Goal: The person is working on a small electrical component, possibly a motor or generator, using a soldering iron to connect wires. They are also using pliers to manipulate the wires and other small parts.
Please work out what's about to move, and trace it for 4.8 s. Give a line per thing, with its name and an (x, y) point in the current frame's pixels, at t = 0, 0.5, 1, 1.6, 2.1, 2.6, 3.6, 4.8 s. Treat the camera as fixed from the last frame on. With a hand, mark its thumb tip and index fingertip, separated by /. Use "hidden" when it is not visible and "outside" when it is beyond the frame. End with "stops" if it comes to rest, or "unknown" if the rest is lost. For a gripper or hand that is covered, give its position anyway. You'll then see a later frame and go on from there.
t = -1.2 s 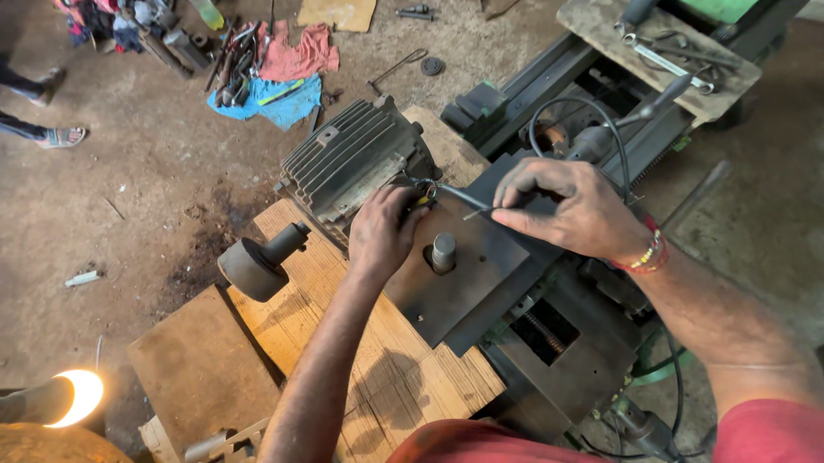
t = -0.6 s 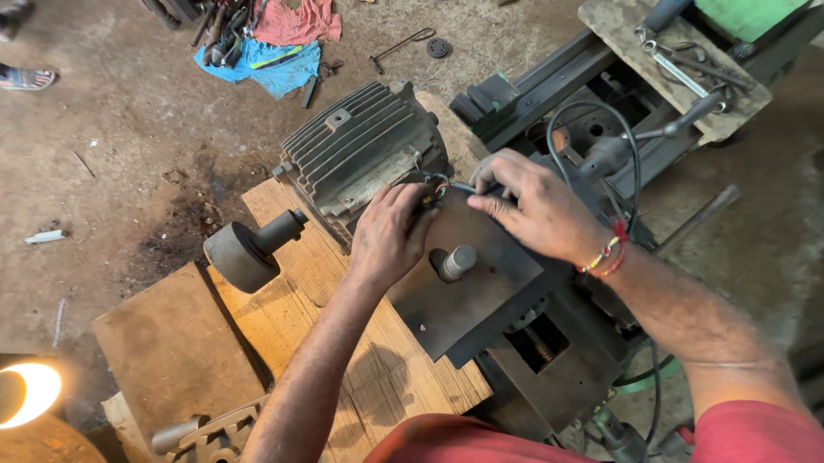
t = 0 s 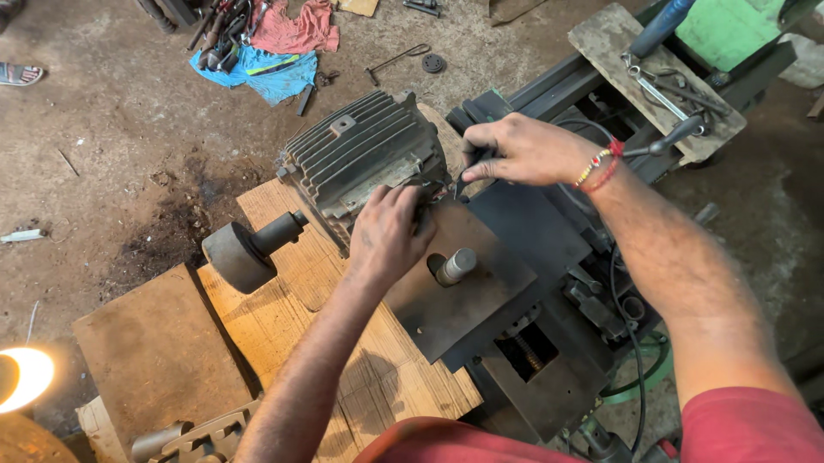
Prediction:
black electrical cable: (586, 122) (565, 135) (560, 137) (586, 119) (599, 115) (601, 122) (563, 155) (604, 117)
small black connector with yellow wires: (429, 194) (424, 194) (419, 188) (424, 192) (414, 180) (410, 167) (407, 175) (424, 175)
left hand: (430, 220)/(417, 194) (426, 203)/(419, 192) (429, 206)/(418, 191) (428, 212)/(415, 181) (424, 196)/(410, 180) (414, 186)/(405, 172) (410, 194)/(400, 177) (426, 182)/(421, 164)
right hand: (466, 180)/(474, 159) (448, 219)/(450, 200) (437, 198)/(440, 184) (431, 177)/(435, 144) (445, 186)/(437, 175) (455, 183)/(444, 162) (430, 191)/(434, 177) (437, 184)/(441, 160)

